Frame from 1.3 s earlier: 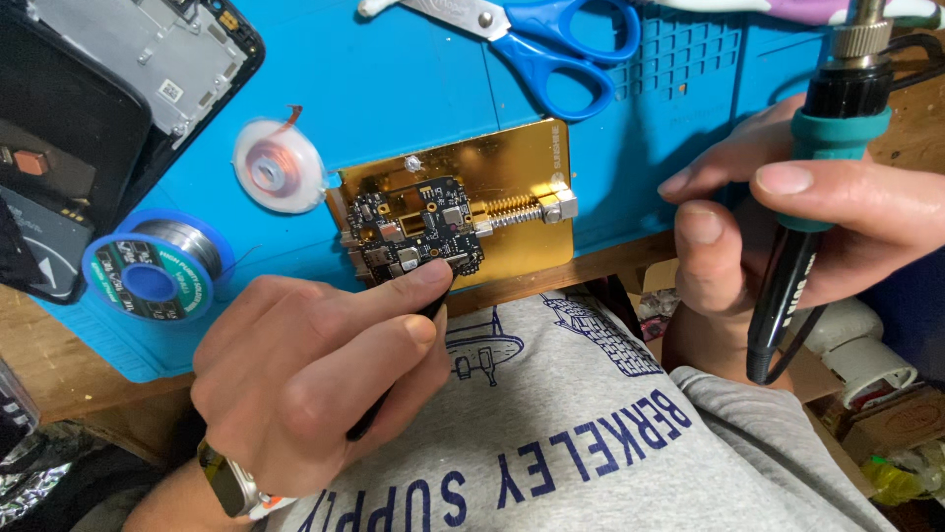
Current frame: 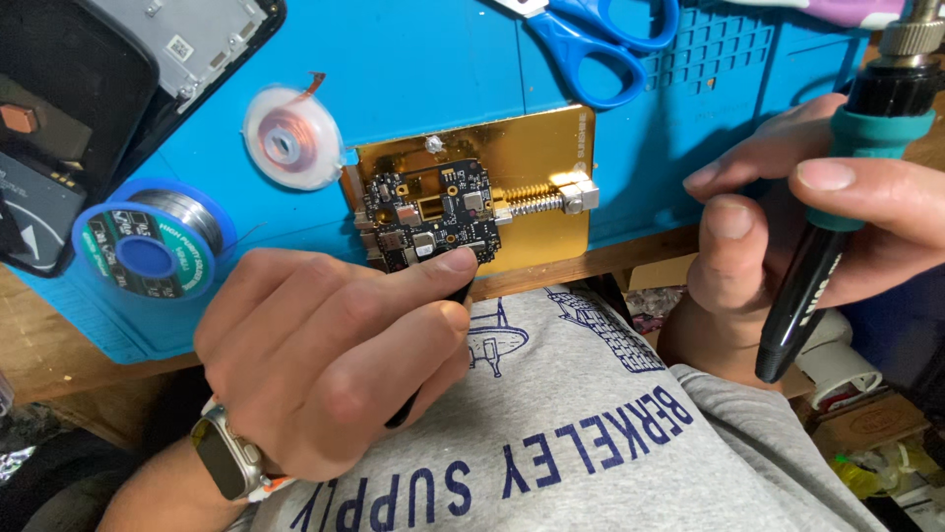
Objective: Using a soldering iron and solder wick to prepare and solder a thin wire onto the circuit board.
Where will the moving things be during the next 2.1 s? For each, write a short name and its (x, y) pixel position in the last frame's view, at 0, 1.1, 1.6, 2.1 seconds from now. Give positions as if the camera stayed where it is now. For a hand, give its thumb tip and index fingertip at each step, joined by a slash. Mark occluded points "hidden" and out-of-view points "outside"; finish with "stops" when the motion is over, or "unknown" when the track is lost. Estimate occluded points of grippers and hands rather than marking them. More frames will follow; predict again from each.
black tweezers: (406, 405) (397, 408) (294, 407) (380, 358)
left hand: (463, 305)/(453, 308) (467, 319)/(447, 307) (410, 283)/(416, 298) (447, 281)/(463, 261)

